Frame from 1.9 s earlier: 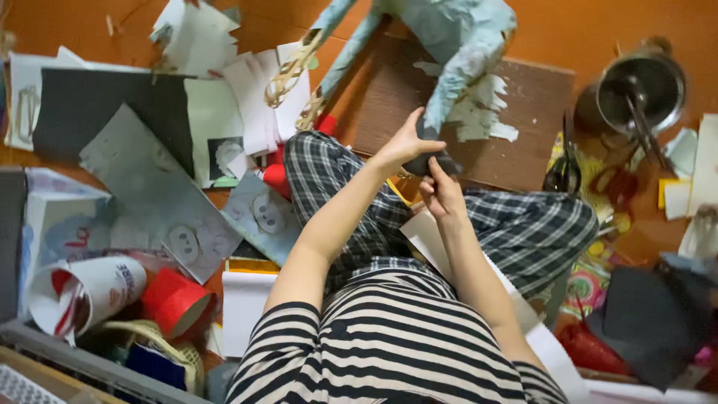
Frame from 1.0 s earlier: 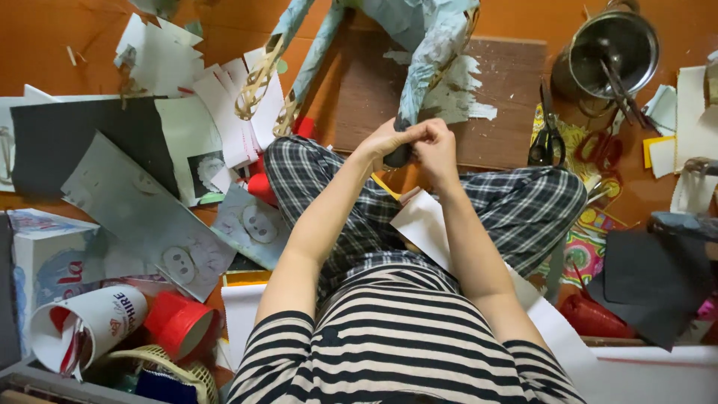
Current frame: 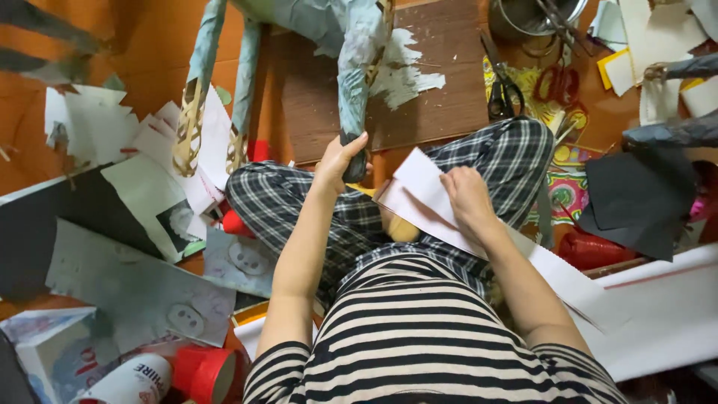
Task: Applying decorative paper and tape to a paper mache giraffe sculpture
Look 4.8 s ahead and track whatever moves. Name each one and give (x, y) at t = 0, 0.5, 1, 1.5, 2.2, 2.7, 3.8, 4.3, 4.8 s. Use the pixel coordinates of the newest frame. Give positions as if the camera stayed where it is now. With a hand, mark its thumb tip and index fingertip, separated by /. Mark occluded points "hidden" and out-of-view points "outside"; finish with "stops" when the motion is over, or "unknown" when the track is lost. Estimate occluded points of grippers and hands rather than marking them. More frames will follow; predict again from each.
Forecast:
paper mache giraffe sculpture: (320, 22) outside outside outside outside (304, 15) (316, 18) stops
red paper strip with white back: (516, 245) (476, 170) outside (613, 61) (531, 71) (418, 113) (450, 114) (442, 109) (425, 130)
left hand: (366, 134)/(357, 140) (371, 134)/(362, 133) (366, 134)/(364, 130) (369, 126)/(357, 117) (344, 102)/(345, 103) (341, 143)/(340, 146) (346, 148)/(345, 133) (373, 150)/(348, 124) (362, 146)/(330, 116)
right hand: (440, 177)/(447, 184) (462, 149)/(468, 152) outside outside/(487, 1) (446, 78)/(440, 55) (356, 174)/(353, 149) (369, 151)/(383, 158) (357, 145)/(354, 122) (329, 110)/(342, 125)

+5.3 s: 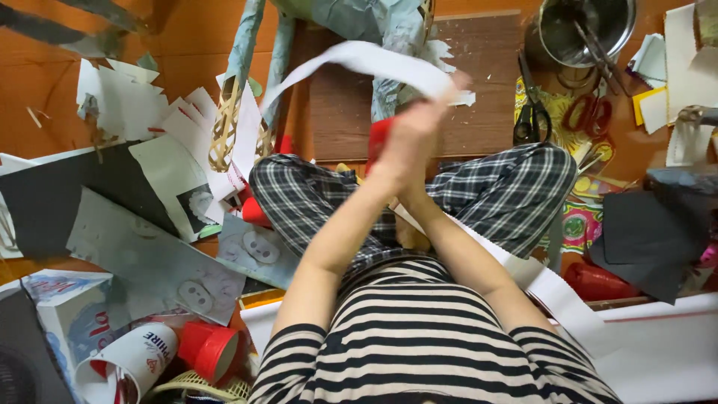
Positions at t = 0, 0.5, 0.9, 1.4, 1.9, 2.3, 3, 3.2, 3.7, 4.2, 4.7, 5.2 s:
paper mache giraffe sculpture: (361, 17) (353, 9) (350, 5) outside outside outside outside outside outside outside outside outside
red paper strip with white back: (365, 58) (438, 114) (442, 124) (437, 96) (345, 97) (382, 78) (493, 73) (457, 81) (375, 103) (396, 32) (432, 74) (387, 91)
left hand: (438, 100)/(464, 77) (404, 143)/(381, 123) (398, 143)/(377, 126) (402, 125)/(385, 109) (365, 70)/(341, 43) (437, 56)/(458, 46) (404, 107)/(382, 87) (402, 110)/(378, 90) (405, 104)/(368, 78) (432, 68)/(428, 14) (407, 87)/(376, 59) (414, 94)/(382, 58)
right hand: (374, 143)/(401, 113) (398, 130)/(402, 134) (505, 130)/(482, 152) (383, 99)/(379, 112) (384, 85)/(389, 95) (394, 92)/(413, 71) (545, 70)/(568, 60) (481, 80)/(481, 69) (384, 57)/(367, 73) (387, 97)/(404, 70) (481, 89)/(489, 80) (393, 48)/(384, 71)

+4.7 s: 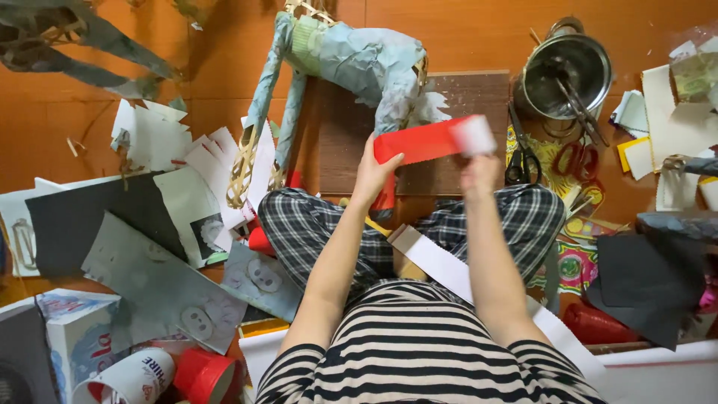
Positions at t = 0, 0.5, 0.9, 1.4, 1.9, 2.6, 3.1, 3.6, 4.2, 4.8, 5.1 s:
paper mache giraffe sculpture: (357, 58) (359, 60) (362, 61) (358, 62) (356, 67) (359, 57) (359, 60) (360, 52) (390, 18) (413, 37) (413, 37)
red paper strip with white back: (426, 141) (386, 155) (374, 132) (406, 111) (388, 130) (388, 127) (391, 130) (390, 145) (444, 85) (480, 111) (480, 111)
black paper sheet: (645, 286) (645, 286) (645, 286) (645, 286) (645, 286) (645, 286) (645, 286) (645, 286) (645, 286) (645, 286) (663, 332)
left hand: (404, 153)/(376, 128) (410, 160)/(381, 128) (404, 155)/(400, 117) (397, 154)/(413, 137) (402, 157)/(370, 122) (405, 156)/(373, 119) (410, 153)/(373, 119) (305, 193)/(299, 176) (282, 156)/(264, 143) (353, 218)/(344, 204) (390, 229)/(390, 217)
right hand: (473, 151)/(480, 143) (392, 118)/(384, 135) (407, 115)/(379, 114) (419, 117)/(416, 119) (414, 109)/(411, 114) (409, 93)/(411, 95) (415, 81)/(412, 103) (431, 104)/(431, 101) (443, 128)/(452, 114) (568, 267)/(568, 269) (607, 319)/(635, 352)

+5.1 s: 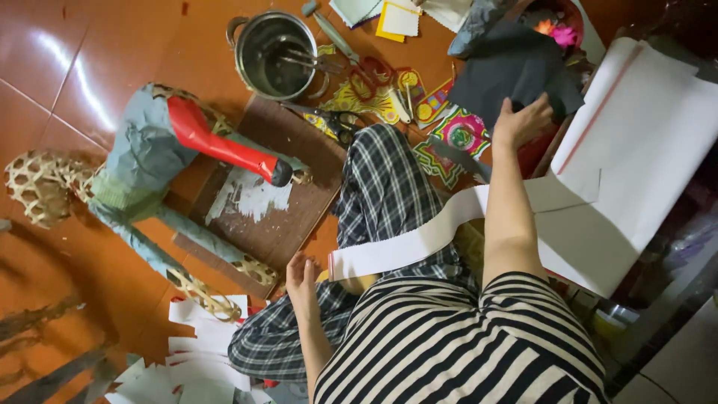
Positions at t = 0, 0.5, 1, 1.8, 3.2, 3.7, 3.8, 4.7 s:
paper mache giraffe sculpture: (146, 151) (146, 151) (146, 151) (146, 151) (166, 188) (179, 184) (180, 187) (172, 197)
black paper sheet: (516, 74) (512, 59) (326, 239) (287, 295) (237, 315) (261, 294) (262, 295) (257, 291)
left hand: (307, 261)/(300, 252) (318, 257)/(313, 247) (305, 235)/(304, 219) (299, 285)/(288, 286) (247, 285)/(252, 284) (233, 278)/(222, 277) (238, 279)/(221, 279) (243, 270)/(234, 267)
right hand: (506, 99)/(545, 93) (528, 82)/(533, 81) (336, 223)/(313, 193) (309, 249)/(287, 227) (245, 292)/(246, 289) (249, 272)/(259, 269) (245, 275)/(260, 272) (250, 277)/(256, 262)

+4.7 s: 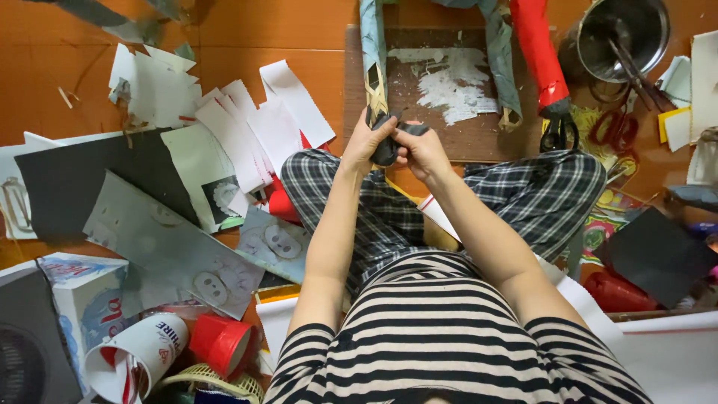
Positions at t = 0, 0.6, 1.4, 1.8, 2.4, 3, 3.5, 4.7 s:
paper mache giraffe sculpture: (449, 6) (453, 4) (377, 72) (375, 43) outside stops
red paper strip with white back: (555, 278) (555, 278) (555, 278) (574, 280) (642, 327) (711, 392) (637, 330) outside
black paper sheet: (387, 144) (386, 144) (378, 149) (375, 151) (372, 150) (381, 138) stops
left hand: (399, 119)/(384, 104) (398, 120)/(377, 99) (389, 115)/(379, 118) (387, 125)/(385, 128) (381, 117)/(375, 111) (439, 188)/(435, 202) (444, 172)/(443, 178) (429, 185)/(434, 180)
right hand: (390, 128)/(402, 126) (382, 125)/(389, 122) (453, 211)/(466, 205) (463, 222)/(467, 224) (476, 199)/(480, 202) (495, 179)/(489, 185) outside/(521, 392) (669, 53)/(674, 49)

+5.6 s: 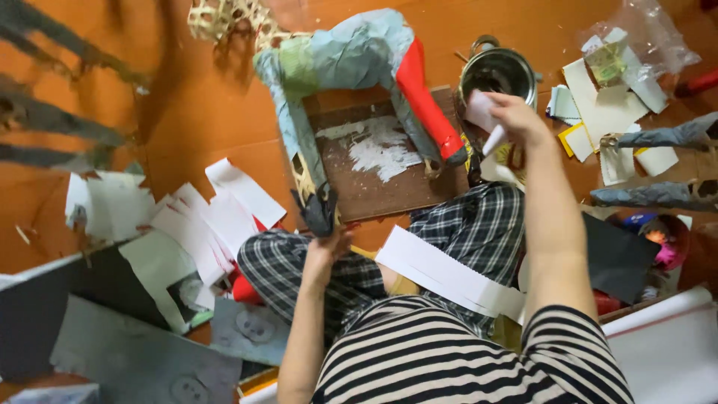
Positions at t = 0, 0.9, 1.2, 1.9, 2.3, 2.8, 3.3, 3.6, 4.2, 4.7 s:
paper mache giraffe sculpture: (337, 56) (324, 93) (324, 93) (332, 95) (330, 93) (331, 90) (329, 84) (329, 86) (317, 85) (326, 89)
red paper strip with white back: (496, 140) (396, 204) (404, 198) (406, 187) (403, 184) (396, 181) (401, 202) (397, 206) (320, 147) (337, 190)
black paper sheet: (320, 211) (321, 201) (322, 198) (330, 233) (333, 235) (337, 237) (341, 239) (339, 237) stops
left hand: (339, 230)/(342, 227) (305, 220)/(305, 220) (300, 216)/(301, 218) (306, 219)/(304, 205) (345, 214)/(306, 199) (340, 208)/(316, 199) (331, 211)/(317, 198) (314, 212)/(267, 205) (351, 179)/(329, 162) (333, 202)/(316, 198)
right hand: (488, 114)/(481, 96) (314, 242)/(300, 216) (352, 228)/(349, 244) (342, 206)/(347, 202) (343, 203)/(349, 207) (339, 210)/(333, 200) (308, 186)/(312, 195) (308, 191)/(305, 196) (319, 200)/(339, 201) (333, 194)/(337, 203)

